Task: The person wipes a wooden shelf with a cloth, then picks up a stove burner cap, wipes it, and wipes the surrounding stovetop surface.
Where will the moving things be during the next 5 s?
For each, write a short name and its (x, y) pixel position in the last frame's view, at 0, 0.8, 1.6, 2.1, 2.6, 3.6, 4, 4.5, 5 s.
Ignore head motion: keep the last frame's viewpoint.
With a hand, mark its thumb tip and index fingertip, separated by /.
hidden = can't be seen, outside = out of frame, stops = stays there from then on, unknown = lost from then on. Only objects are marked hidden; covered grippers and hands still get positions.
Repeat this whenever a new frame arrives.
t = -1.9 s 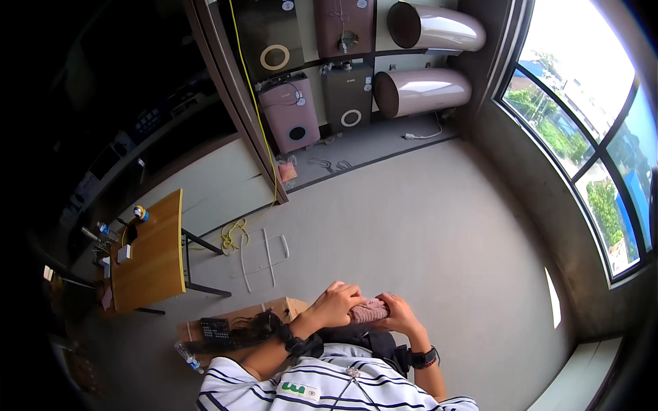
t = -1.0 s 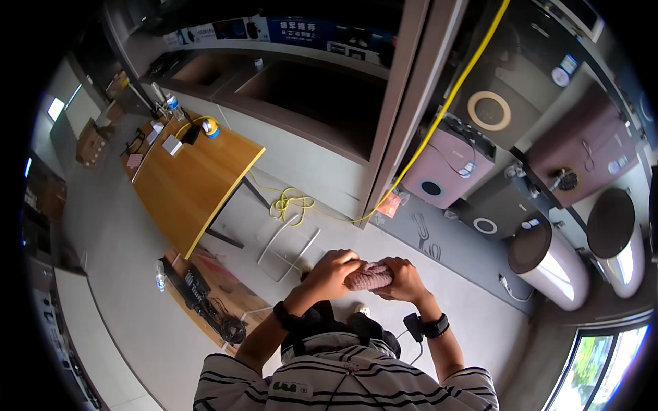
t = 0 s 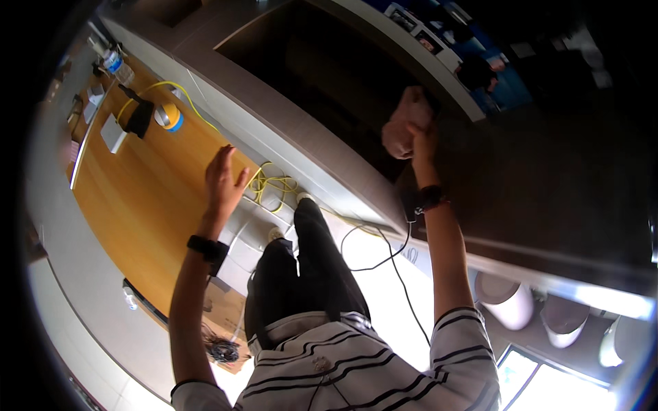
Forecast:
pink cloth: (405, 123) (465, 108) (437, 140) (402, 189) (328, 154) (201, 72) (184, 62) (181, 51) (175, 47)
left hand: (247, 167)/(236, 147) (286, 103)/(238, 105) (276, 100)/(238, 106) (315, 173)/(304, 160) (335, 191)/(312, 178) (219, 94)/(197, 99) (193, 80)/(176, 85) (170, 66)/(144, 66) (189, 60)/(169, 57)
right hand: (408, 124)/(424, 118) (471, 120)/(477, 106) (441, 152)/(448, 139) (392, 200)/(412, 188) (319, 163)/(342, 146) (194, 80)/(210, 69) (176, 69)/(189, 57) (171, 51)/(174, 42) (178, 48)/(166, 54)

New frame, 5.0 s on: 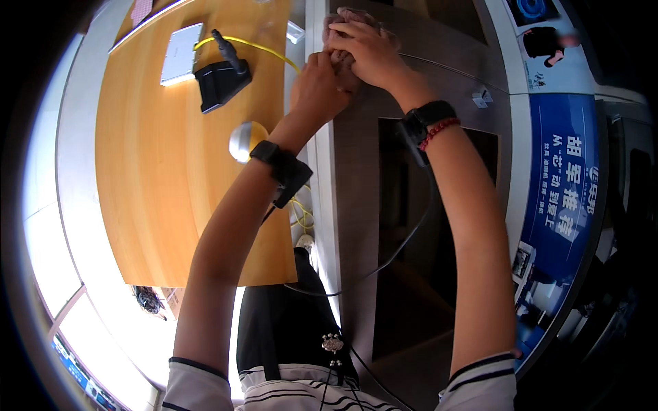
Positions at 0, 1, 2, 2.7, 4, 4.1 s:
pink cloth: (355, 43) (416, 112) (412, 101) (489, 99) (497, 224) (495, 245)
small shiny gray block: (481, 98) (481, 98) (495, 85) (441, 71) stops
left hand: (350, 85)/(333, 49) (460, 92)/(499, 93) (482, 83)/(485, 79) (429, 75)/(440, 65) (483, 235)/(486, 230) (478, 257)/(482, 252)
right hand: (356, 48)/(335, 37) (418, 75)/(420, 55) (416, 75)/(415, 60) (499, 101)/(496, 92) (498, 237)/(497, 225) (492, 262)/(491, 248)

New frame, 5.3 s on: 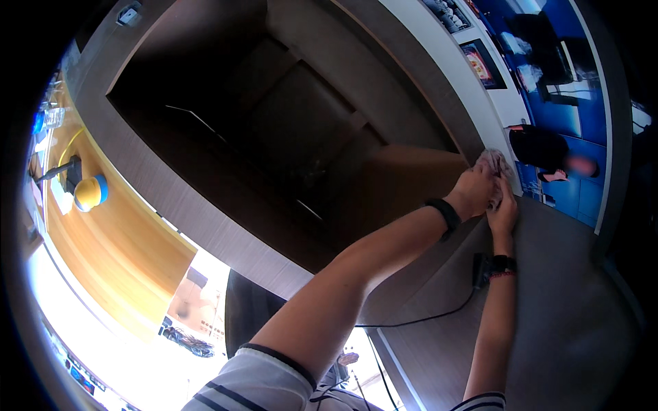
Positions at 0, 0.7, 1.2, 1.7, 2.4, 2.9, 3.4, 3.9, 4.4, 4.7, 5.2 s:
pink cloth: (495, 170) (496, 185) (491, 187) (456, 230) (350, 319) (308, 339) (324, 364) (320, 384) (353, 400) (360, 410) outside
left hand: (481, 202)/(488, 183) (486, 199)/(490, 187) (482, 202)/(484, 186) (438, 239)/(446, 225) (347, 329)/(343, 324) (305, 343)/(300, 332) (314, 372)/(315, 362) (317, 387)/(322, 381) (350, 403)/(353, 401) outside/(362, 410) outside
right hand: (488, 197)/(497, 177) (487, 202)/(504, 177) (484, 203)/(501, 177) (455, 245)/(466, 221) (349, 309)/(356, 299) (319, 341)/(318, 335) (329, 365)/(324, 355) (327, 386)/(327, 379) (351, 402)/(354, 397) (356, 410)/(359, 408) outside

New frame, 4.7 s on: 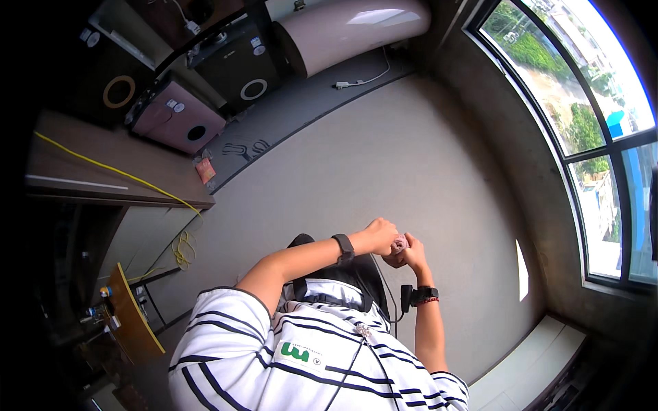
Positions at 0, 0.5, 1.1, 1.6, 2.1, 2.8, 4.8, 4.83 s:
pink cloth: (398, 248) (470, 270) (526, 278) (550, 308) (561, 328) (567, 358) (563, 385) (563, 385)
black ring-shaped burner cap: hidden hidden hidden hidden hidden (590, 364) (577, 372) (578, 371)
left hand: (387, 247)/(385, 243) (466, 260)/(467, 258) (530, 271)/(529, 269) (555, 305)/(554, 305) (564, 327)/(563, 325) (570, 356)/(569, 354) (569, 370)/(569, 365) (569, 370)/(569, 365)
right hand: (399, 254)/(403, 246) (471, 274)/(474, 270) (522, 278)/(526, 279) (547, 308)/(551, 307) (562, 320)/(558, 323) (570, 353)/(567, 354) (566, 388)/(564, 384) (566, 387)/(564, 384)

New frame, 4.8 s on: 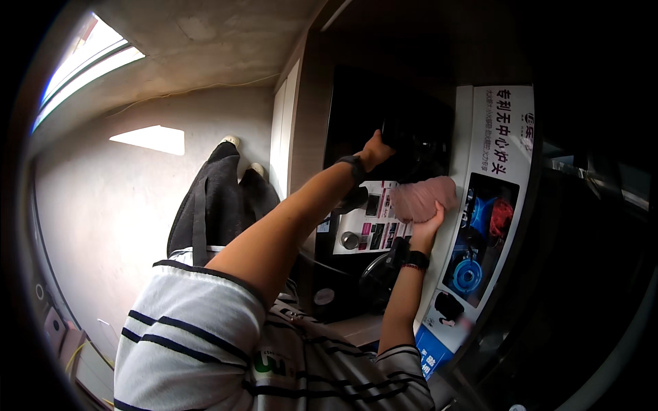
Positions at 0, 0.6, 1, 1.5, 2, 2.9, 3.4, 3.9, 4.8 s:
pink cloth: (422, 199) (426, 211) (376, 202) (364, 195) (380, 215) (353, 79) (353, 118) (338, 126) (314, 148)
black ring-shaped burner cap: (416, 144) (428, 149) (335, 144) (304, 151) stops
left hand: (395, 151)/(387, 136) (385, 167)/(397, 136) (299, 190)/(315, 159) (291, 193)/(299, 167) (289, 187)/(293, 166) (296, 184)/(297, 169) (298, 187)/(298, 169) stops
right hand: (439, 202)/(431, 191) (435, 217)/(437, 205) (390, 206)/(393, 185) (374, 192)/(376, 175) (389, 215)/(398, 197) (319, 108)/(322, 105) (318, 145)/(314, 142) (341, 121)/(331, 104) (314, 135)/(327, 113)

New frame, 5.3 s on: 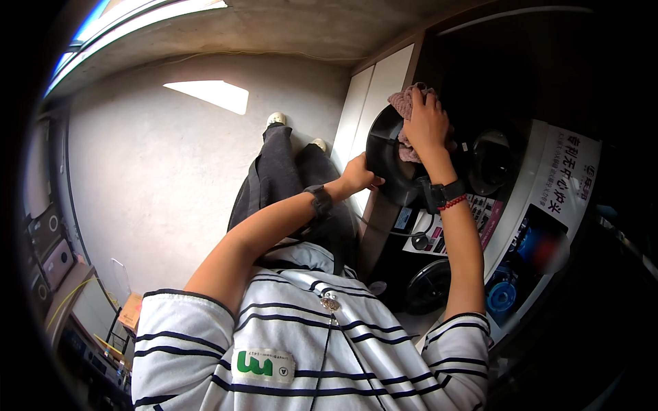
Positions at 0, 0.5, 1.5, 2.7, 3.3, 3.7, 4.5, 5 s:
pink cloth: (410, 115) (404, 143) (401, 182) (371, 174) (362, 188) (365, 162) (350, 184) (414, 128)
left hand: (382, 180)/(378, 160) (380, 178)/(374, 151) (375, 189)/(374, 170) (373, 120)/(361, 136) (370, 118)/(360, 128) (371, 121)/(359, 122) (371, 119)/(360, 131) (369, 121)/(362, 126)
right hand: (414, 115)/(417, 89) (402, 130)/(394, 116) (402, 172)/(402, 152) (376, 179)/(377, 156) (343, 186)/(337, 171) (369, 161)/(381, 146) (327, 175)/(323, 161) (422, 129)/(428, 106)

